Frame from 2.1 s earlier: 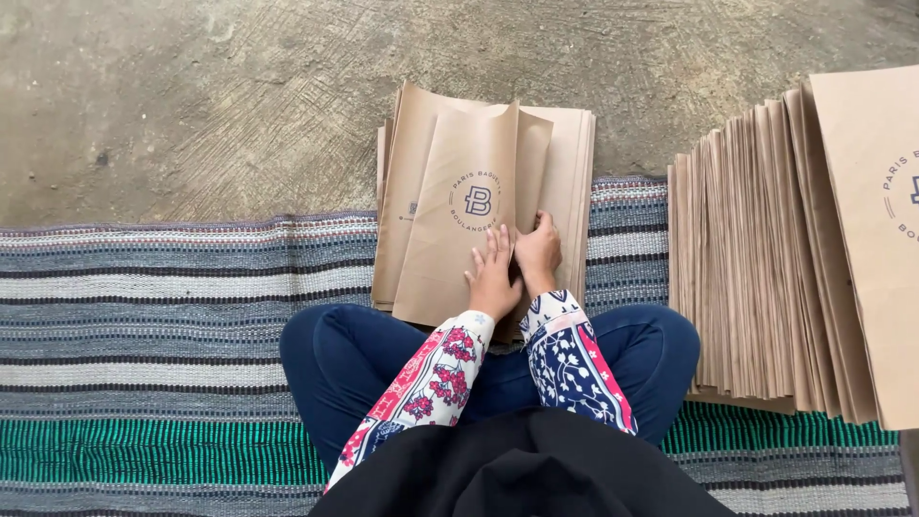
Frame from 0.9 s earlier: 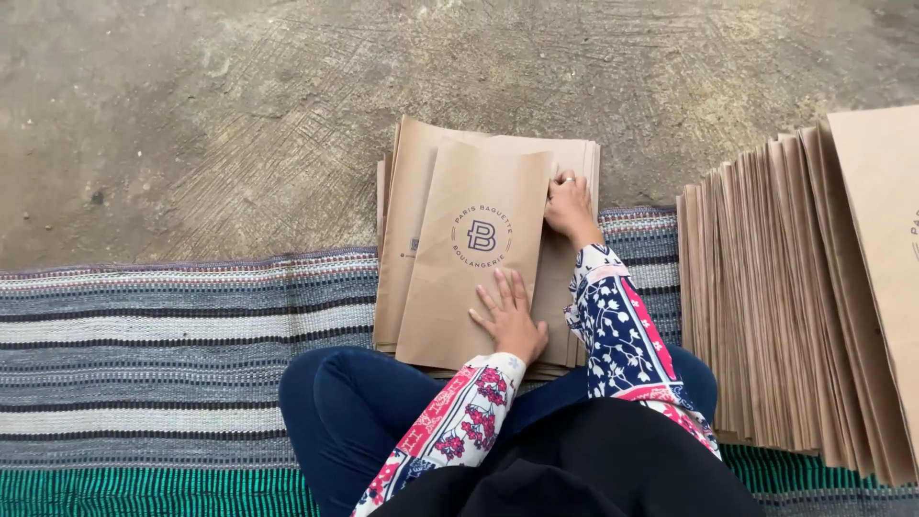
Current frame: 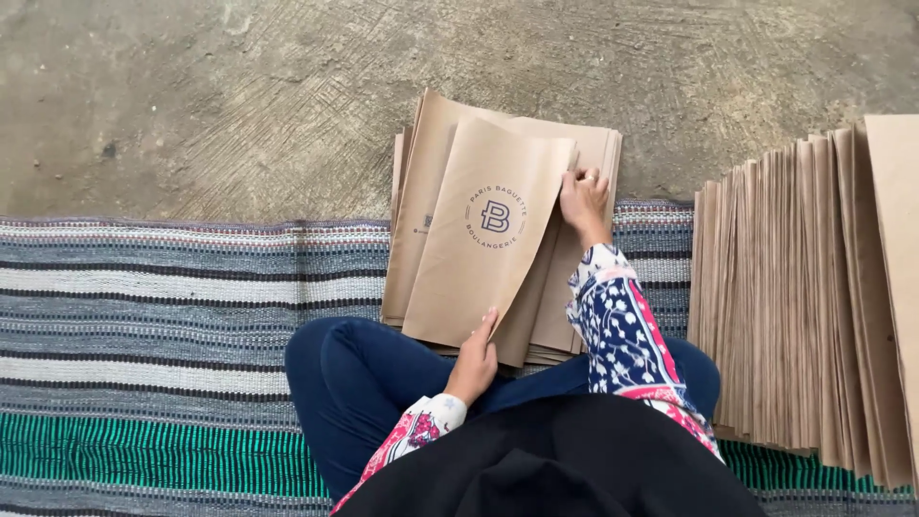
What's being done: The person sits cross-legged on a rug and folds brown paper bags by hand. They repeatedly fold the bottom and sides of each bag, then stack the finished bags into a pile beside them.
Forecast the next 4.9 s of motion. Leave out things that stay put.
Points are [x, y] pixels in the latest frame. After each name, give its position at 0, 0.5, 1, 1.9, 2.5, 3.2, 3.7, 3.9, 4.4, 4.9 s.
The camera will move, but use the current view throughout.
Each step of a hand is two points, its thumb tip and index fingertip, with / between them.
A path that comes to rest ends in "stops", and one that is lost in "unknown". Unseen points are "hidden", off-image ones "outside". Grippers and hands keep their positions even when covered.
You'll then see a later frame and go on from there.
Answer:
left hand: [489, 343]/[497, 308] [493, 345]/[498, 310] [507, 351]/[505, 306] [526, 348]/[520, 311] [535, 346]/[535, 308] [534, 344]/[538, 313] [527, 351]/[529, 322] [535, 348]/[533, 318] [536, 353]/[536, 314] [528, 358]/[528, 322]
right hand: [566, 167]/[574, 174] [538, 252]/[541, 222] [513, 338]/[541, 270] [533, 242]/[550, 207] [514, 205]/[536, 175] [525, 157]/[553, 125] [485, 237]/[514, 205] [504, 202]/[534, 173] [528, 157]/[557, 132] [506, 235]/[532, 206]

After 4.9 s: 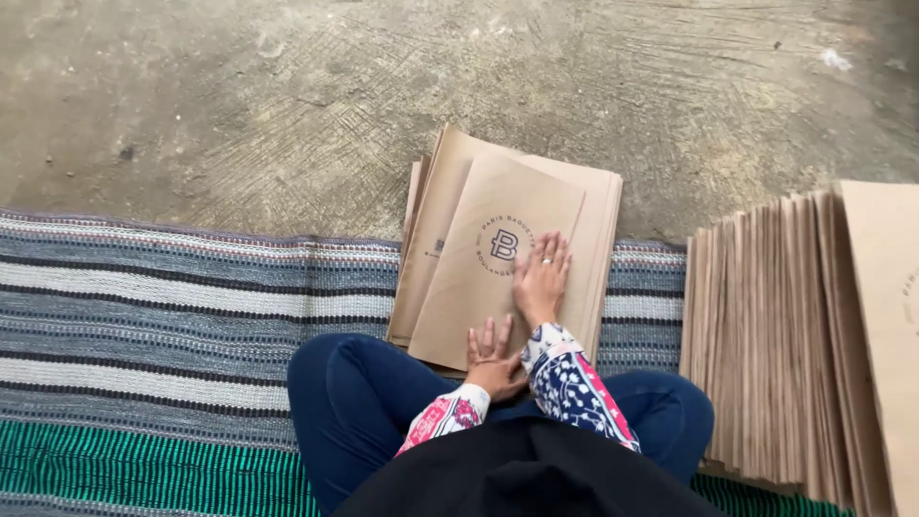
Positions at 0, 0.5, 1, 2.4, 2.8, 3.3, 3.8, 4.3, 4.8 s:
brown paper bag with round logo: [497, 264] [496, 250] [500, 247] [886, 234] [877, 303] [857, 305] [857, 304] [886, 303] [887, 320]
left hand: [530, 381]/[531, 346] [516, 384]/[514, 373] [443, 334]/[431, 297] [862, 437]/[818, 365] outside/[898, 390] [884, 481]/[875, 414] [882, 461]/[872, 404] [914, 475]/[906, 416] [866, 496]/[874, 439]
right hand: [517, 259]/[542, 234] [501, 308]/[513, 280] [515, 327]/[549, 310] outside outside outside outside outside outside

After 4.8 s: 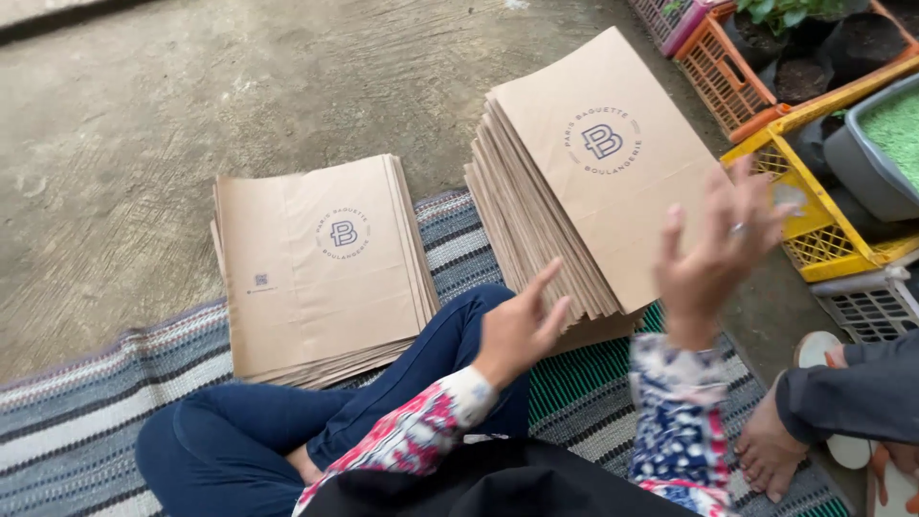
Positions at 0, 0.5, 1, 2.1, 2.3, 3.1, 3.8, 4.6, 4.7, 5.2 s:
brown paper bag with logo and QR code: [316, 266] [316, 266] [305, 270] [297, 268] [299, 267] [304, 270] [294, 283] [283, 277] [273, 277] [273, 272]
left hand: [568, 302]/[559, 260] [262, 373]/[254, 359] [266, 373]/[244, 355] [233, 372]/[240, 351] [244, 367]/[244, 353] [305, 345]/[316, 347] [318, 368]/[324, 394] [332, 384]/[300, 398] [325, 389]/[280, 412] [317, 373]/[278, 366]
right hand: [681, 204]/[718, 167] [379, 314]/[394, 301] [374, 361]/[343, 314] [362, 356]/[337, 335] [362, 342]/[341, 338] [348, 348]/[328, 343] [258, 185]/[266, 176] [240, 158]/[233, 170] [247, 153]/[235, 171] [260, 166]/[237, 168]

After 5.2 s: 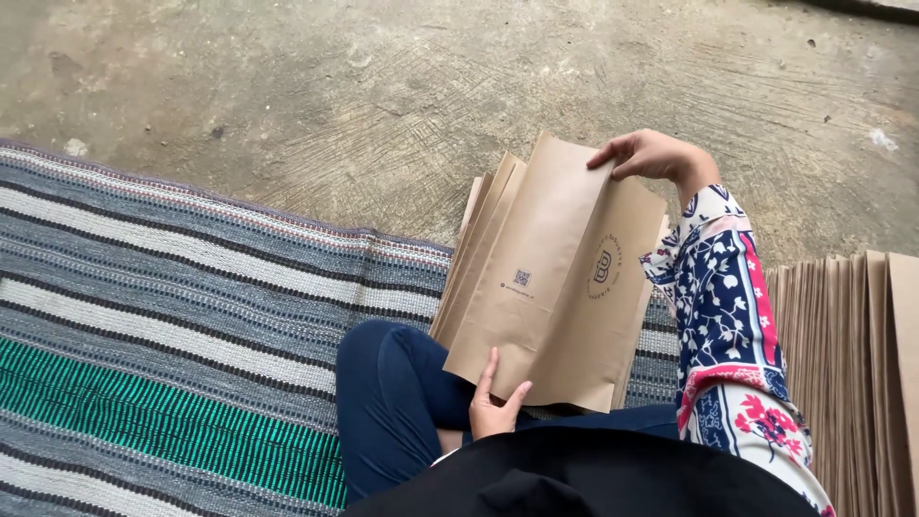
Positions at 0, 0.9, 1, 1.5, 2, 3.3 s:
left hand: [529, 384]/[494, 350] [525, 384]/[496, 353] [524, 383]/[496, 354] [526, 384]/[499, 354] [527, 384]/[505, 352] [542, 375]/[527, 325]
right hand: [614, 178]/[589, 166] [613, 146]/[583, 143] [608, 146]/[581, 138] [599, 149]/[577, 146] [591, 158]/[583, 156] [545, 312]/[578, 286]

